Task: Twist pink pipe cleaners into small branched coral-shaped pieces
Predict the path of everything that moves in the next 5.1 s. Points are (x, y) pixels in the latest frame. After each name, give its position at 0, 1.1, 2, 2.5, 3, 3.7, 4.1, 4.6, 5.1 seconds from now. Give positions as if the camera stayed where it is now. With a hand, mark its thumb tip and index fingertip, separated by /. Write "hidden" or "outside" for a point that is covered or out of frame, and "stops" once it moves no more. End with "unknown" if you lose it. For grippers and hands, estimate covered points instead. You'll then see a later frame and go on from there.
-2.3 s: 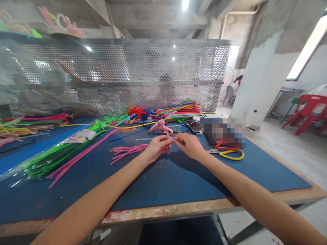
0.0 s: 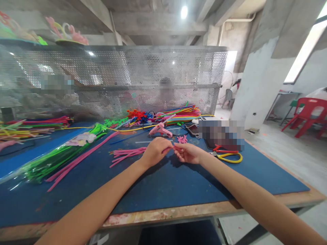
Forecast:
small pink pipe-cleaner coral piece: (173, 147) (172, 149) (175, 139) (175, 143) (172, 142) (170, 140) (171, 141) (170, 141) (167, 139)
left hand: (172, 149)/(174, 150) (174, 148)/(172, 147) (173, 142)/(170, 142) (176, 147)/(173, 145) (175, 147)/(175, 143) (173, 144)/(171, 143) (175, 147)/(173, 146) (174, 144)/(172, 145) (173, 141)/(172, 141)
right hand: (174, 144)/(174, 150) (172, 148)/(174, 153) (179, 133)/(180, 132) (175, 141)/(177, 145) (173, 142)/(175, 144) (174, 145)/(174, 147) (174, 144)/(176, 144) (175, 143)/(171, 143) (174, 145)/(169, 145)

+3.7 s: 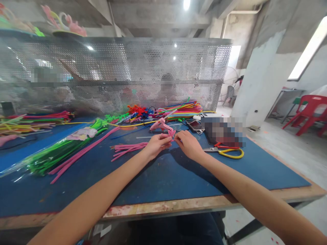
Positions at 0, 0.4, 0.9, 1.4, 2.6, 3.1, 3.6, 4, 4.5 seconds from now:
right hand: (175, 140)/(175, 142) (175, 139)/(177, 139) (176, 138)/(172, 138) (175, 140)/(170, 139) (180, 134)/(179, 136) (177, 139)/(177, 139) (177, 138)/(176, 140) (172, 140)/(167, 137) (170, 141)/(172, 146)

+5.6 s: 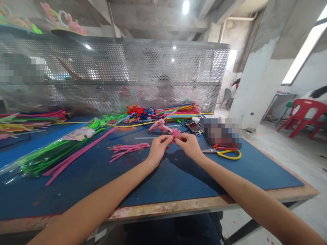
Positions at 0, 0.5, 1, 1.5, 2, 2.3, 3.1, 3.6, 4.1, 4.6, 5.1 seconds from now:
small pink pipe-cleaner coral piece: (175, 134) (175, 136) (179, 135) (182, 138) (183, 136) (183, 137) (177, 139) (176, 137) (174, 142) (179, 139) (181, 136)
left hand: (174, 137)/(175, 139) (175, 139)/(174, 137) (177, 141)/(174, 141) (178, 143)/(177, 145) (177, 143)/(177, 143) (177, 142)/(177, 146) (171, 142)/(170, 145) (172, 139)/(170, 144) (170, 144)/(172, 146) (171, 144)/(171, 143) (172, 142)/(173, 138)
right hand: (176, 140)/(175, 142) (174, 141)/(173, 146) (174, 137)/(179, 146) (174, 138)/(180, 147) (176, 134)/(181, 144) (176, 135)/(181, 145) (174, 138)/(176, 146) (178, 132)/(175, 138) (175, 141)/(176, 146) (172, 140)/(174, 144) (176, 138)/(178, 143)

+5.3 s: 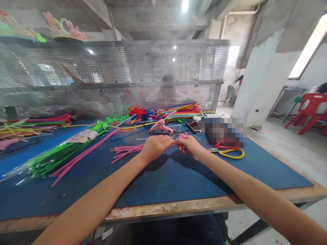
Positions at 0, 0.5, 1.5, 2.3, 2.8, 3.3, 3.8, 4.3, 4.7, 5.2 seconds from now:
small pink pipe-cleaner coral piece: (179, 140) (171, 146) (179, 137) (176, 138) (172, 132) (173, 134) (171, 136) (172, 135) (170, 138) (181, 140)
left hand: (172, 144)/(174, 144) (171, 147)/(170, 149) (176, 142)/(176, 144) (177, 145)/(176, 148) (174, 139)/(172, 142) (174, 141)/(173, 138) (172, 141)/(171, 140) (170, 135)/(170, 136) (169, 134)/(167, 138) (152, 132)/(151, 134)
right hand: (175, 141)/(178, 146) (176, 146)/(172, 147) (174, 139)/(176, 142) (175, 137)/(176, 141) (174, 137)/(173, 139) (174, 139)/(175, 143) (173, 142)/(174, 145) (173, 140)/(174, 143) (170, 143)/(174, 146) (179, 132)/(184, 139)

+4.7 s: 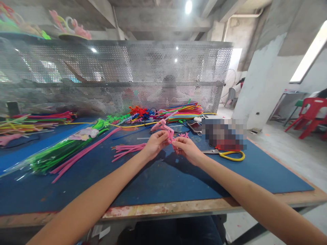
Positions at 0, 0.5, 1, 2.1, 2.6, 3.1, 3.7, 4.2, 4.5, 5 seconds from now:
small pink pipe-cleaner coral piece: (171, 138) (182, 140) (179, 143) hidden hidden (180, 146) stops
bunch of short pink pipe cleaners: (130, 149) (130, 149) (143, 141) (162, 175) (153, 174) (154, 177) (157, 166) stops
two-pronged pink pipe-cleaner piece: hidden hidden hidden hidden hidden (181, 125) (182, 147) (174, 142) (175, 138) (177, 138)
left hand: (170, 135)/(168, 138) (153, 132)/(152, 134) (148, 138)/(148, 141) (173, 140)/(172, 139) (174, 141)/(174, 142) (177, 163)/(179, 156) (170, 133)/(171, 142) (174, 140)/(174, 137) (176, 143)/(177, 142) (175, 142)/(176, 139)
right hand: (171, 143)/(174, 147) (180, 132)/(185, 139) (176, 139)/(181, 142) (171, 149)/(168, 150) (172, 150)/(168, 148) (182, 133)/(183, 133) (176, 141)/(174, 142) (174, 141)/(172, 142) (176, 137)/(176, 137) (179, 136)/(183, 132)

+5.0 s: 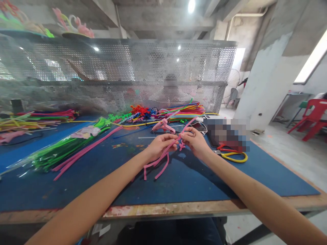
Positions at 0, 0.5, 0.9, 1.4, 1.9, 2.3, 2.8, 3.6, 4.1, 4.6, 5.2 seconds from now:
two-pronged pink pipe-cleaner piece: (179, 137) (176, 137) (176, 136) (175, 137) (175, 137) (173, 135) (175, 137) (178, 138) stops
right hand: (181, 135)/(185, 132) (178, 141)/(178, 136) (185, 131)/(190, 119) (180, 140)/(177, 141) (179, 139)/(177, 141) (177, 145)/(169, 134) (176, 140)/(172, 139) (177, 139)/(180, 146) (175, 140)/(177, 146) (177, 139)/(175, 140) (176, 139)/(176, 145)

